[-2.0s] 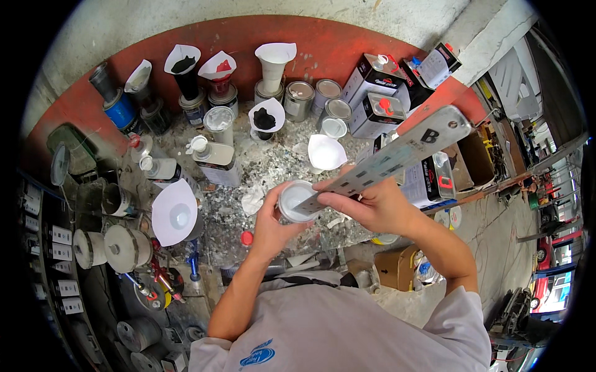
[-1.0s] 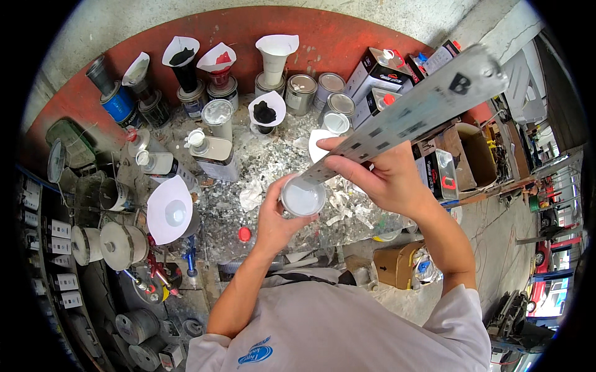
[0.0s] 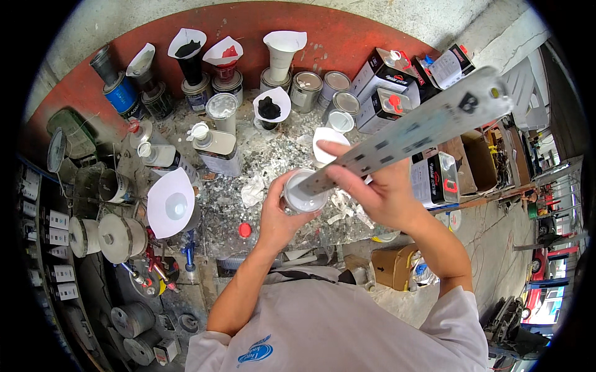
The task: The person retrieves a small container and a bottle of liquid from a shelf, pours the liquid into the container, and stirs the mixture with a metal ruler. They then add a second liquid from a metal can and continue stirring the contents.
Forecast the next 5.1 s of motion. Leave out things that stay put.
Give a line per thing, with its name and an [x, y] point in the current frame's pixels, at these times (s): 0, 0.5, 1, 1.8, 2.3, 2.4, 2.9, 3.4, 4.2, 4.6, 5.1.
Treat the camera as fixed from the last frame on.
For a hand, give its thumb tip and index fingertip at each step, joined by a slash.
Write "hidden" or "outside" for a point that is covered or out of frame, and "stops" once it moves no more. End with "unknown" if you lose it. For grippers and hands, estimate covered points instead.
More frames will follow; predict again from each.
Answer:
small clear plastic mixing cup: [305, 192] [303, 190] [303, 192] [307, 194] [316, 191] [317, 191] [306, 188] [299, 192] [205, 186] [159, 190] [151, 200]
metal mixing ruler marked B: [402, 138] [392, 150] [386, 144] [402, 138] [390, 151] [398, 142] [388, 150] [384, 143] [282, 77] [177, 64] [124, 88]
left hand: [319, 213]/[298, 172] [316, 213]/[295, 172] [317, 215]/[295, 173] [320, 215]/[301, 175] [330, 212]/[309, 171] [332, 212]/[311, 171] [323, 210]/[301, 169] [315, 214]/[292, 174] [230, 212]/[197, 165] [180, 213]/[151, 168] [173, 221]/[144, 179]
right hand: [332, 176]/[323, 151] [327, 184]/[314, 161] [329, 180]/[318, 158] [340, 167]/[331, 142] [352, 168]/[346, 144] [366, 155]/[360, 131] [338, 174]/[330, 151] [329, 176]/[320, 155] [209, 156]/[194, 121] [142, 153]/[128, 121] [109, 157]/[104, 129]

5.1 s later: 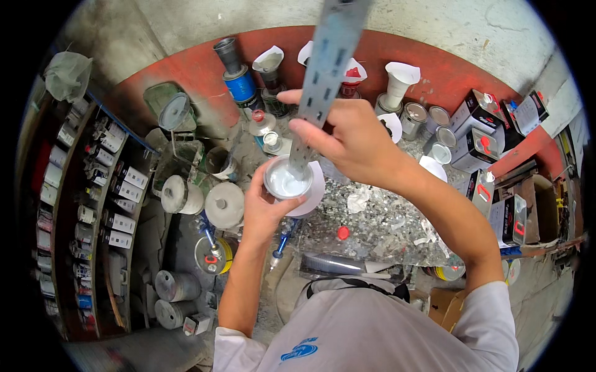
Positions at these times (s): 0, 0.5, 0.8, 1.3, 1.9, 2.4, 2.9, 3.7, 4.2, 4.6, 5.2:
small clear plastic mixing cup: [287, 179] [357, 205] [397, 213] [410, 212] [430, 219] [432, 228] [432, 228] [433, 227] [397, 209] [374, 195] hidden
metal mixing ruler marked B: [322, 79] [344, 97] [388, 121] [405, 125] [445, 145] [462, 160] [465, 162] [461, 158] [392, 129] [375, 120] hidden
rectangular metal can with red handle and open spout: [506, 221] [506, 221] [506, 225] [504, 229] [490, 255] [479, 245] [477, 241] [479, 244] [491, 260] [503, 227] [502, 232]
left hand: [306, 201]/[282, 160] [369, 230]/[347, 179] [406, 234]/[389, 190] [419, 230]/[403, 192] [435, 238]/[427, 203] [433, 246]/[429, 210] [434, 247]/[430, 212] [434, 245]/[429, 210] [405, 226]/[389, 189] [381, 211]/[371, 180] [429, 215]/[426, 193]
right hand: [296, 126]/[287, 103] [429, 174]/[446, 143] [500, 238]/[522, 249] [500, 236]/[525, 244] [489, 280]/[525, 245] [479, 279]/[511, 225] [483, 275]/[508, 218] [483, 278]/[511, 220] [489, 274]/[522, 263] [495, 233]/[519, 248] [498, 204]/[508, 200]

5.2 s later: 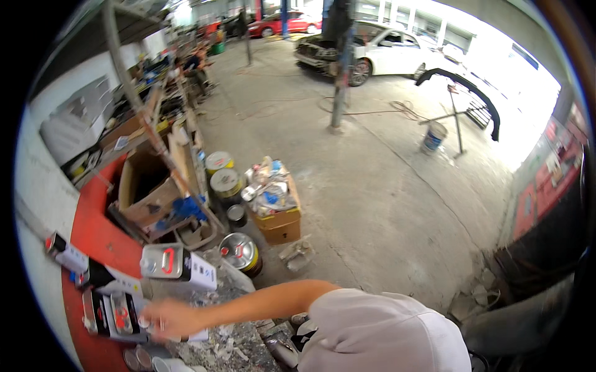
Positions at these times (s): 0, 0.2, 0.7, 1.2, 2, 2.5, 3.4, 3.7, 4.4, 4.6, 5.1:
left hand: outside [224, 365]/[205, 365] [227, 370]/[207, 368] outside outside outside outside outside outside stops
right hand: [160, 336]/[148, 318] outside/[160, 371] outside outside outside outside outside outside outside outside outside

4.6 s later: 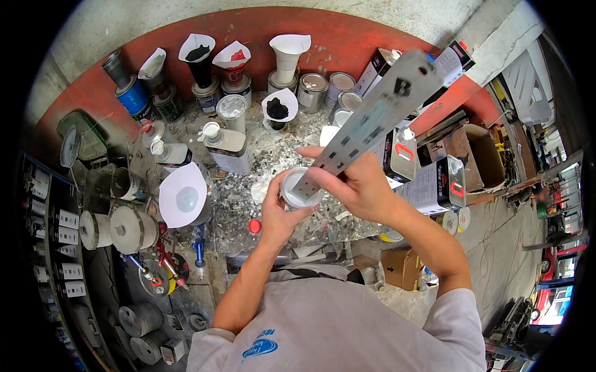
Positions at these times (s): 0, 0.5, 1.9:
small clear plastic mixing cup: [301, 188] [297, 187] [279, 190]
metal mixing ruler marked B: [365, 126] [361, 120] [334, 117]
left hand: [316, 209]/[293, 171] [312, 207]/[288, 169] [297, 210]/[268, 173]
right hand: [314, 173]/[304, 152] [314, 168]/[305, 146] [291, 170]/[280, 142]

